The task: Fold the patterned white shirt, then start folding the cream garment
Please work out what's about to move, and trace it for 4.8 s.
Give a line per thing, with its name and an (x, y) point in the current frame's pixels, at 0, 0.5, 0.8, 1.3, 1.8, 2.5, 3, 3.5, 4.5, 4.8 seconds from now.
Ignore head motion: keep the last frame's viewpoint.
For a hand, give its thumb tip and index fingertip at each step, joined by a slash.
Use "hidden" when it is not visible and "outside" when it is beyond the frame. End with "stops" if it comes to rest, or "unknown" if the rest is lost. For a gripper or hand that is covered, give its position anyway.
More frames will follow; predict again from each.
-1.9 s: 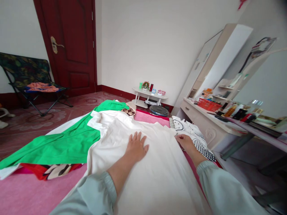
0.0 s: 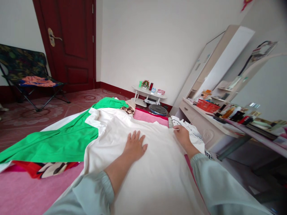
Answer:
cream T-shirt: (140, 153) (137, 152) (141, 154) (141, 150) (143, 151) (147, 160) (147, 157) (148, 155) (147, 161) (146, 168)
right hand: (176, 132)/(174, 128) (165, 130)/(166, 126) (165, 130)/(169, 124) (165, 129)/(165, 128) (164, 131)/(168, 124) (168, 142)/(166, 138) (194, 144)/(199, 144) (196, 137)/(195, 133) (170, 159)/(170, 148) (173, 168)/(173, 157)

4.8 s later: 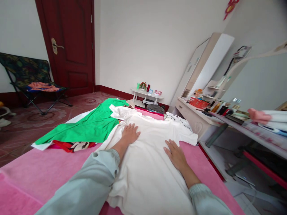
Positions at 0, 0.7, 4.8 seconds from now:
cream T-shirt: (146, 150) (146, 151) (144, 157)
left hand: (140, 132)/(138, 127) (139, 132)/(137, 127) (75, 165)/(80, 162)
right hand: (166, 148)/(166, 141) (166, 148)/(166, 141) outside/(203, 211)

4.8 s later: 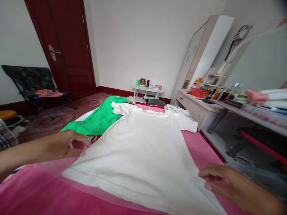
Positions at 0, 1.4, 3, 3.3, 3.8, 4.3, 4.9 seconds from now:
cream T-shirt: (146, 143) (148, 133) (142, 135) (143, 134) (143, 135) (143, 135) (152, 135)
left hand: (88, 151)/(91, 149) (144, 112)/(142, 109) (116, 103)/(117, 98) (137, 102)/(138, 95) (122, 139)/(122, 129) (100, 147)/(96, 150) (141, 169)/(145, 167)
right hand: (202, 183)/(199, 181) (148, 127)/(148, 122) unknown

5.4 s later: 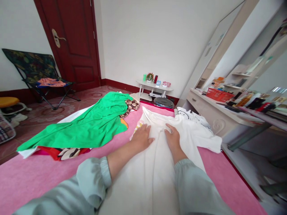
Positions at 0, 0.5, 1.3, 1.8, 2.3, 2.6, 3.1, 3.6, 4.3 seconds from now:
cream T-shirt: (159, 148) (160, 146) (158, 143) (158, 143) (157, 141) (156, 141) (156, 142) (159, 148) (161, 173)
right hand: (166, 129)/(166, 124) (168, 126)/(167, 122) (163, 120)/(164, 120) (167, 121)/(166, 119) (153, 115)/(153, 114) (150, 114)/(150, 112) (148, 117)/(150, 112) (162, 130)/(163, 123) (163, 151)/(164, 141)

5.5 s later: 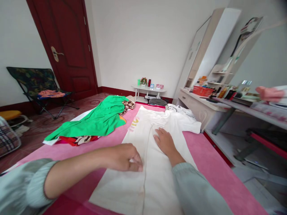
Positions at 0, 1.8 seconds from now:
cream T-shirt: (153, 146) (151, 139)
left hand: (141, 171)/(144, 171) (146, 124)/(143, 116)
right hand: (156, 135)/(155, 130) (166, 104)/(168, 101)

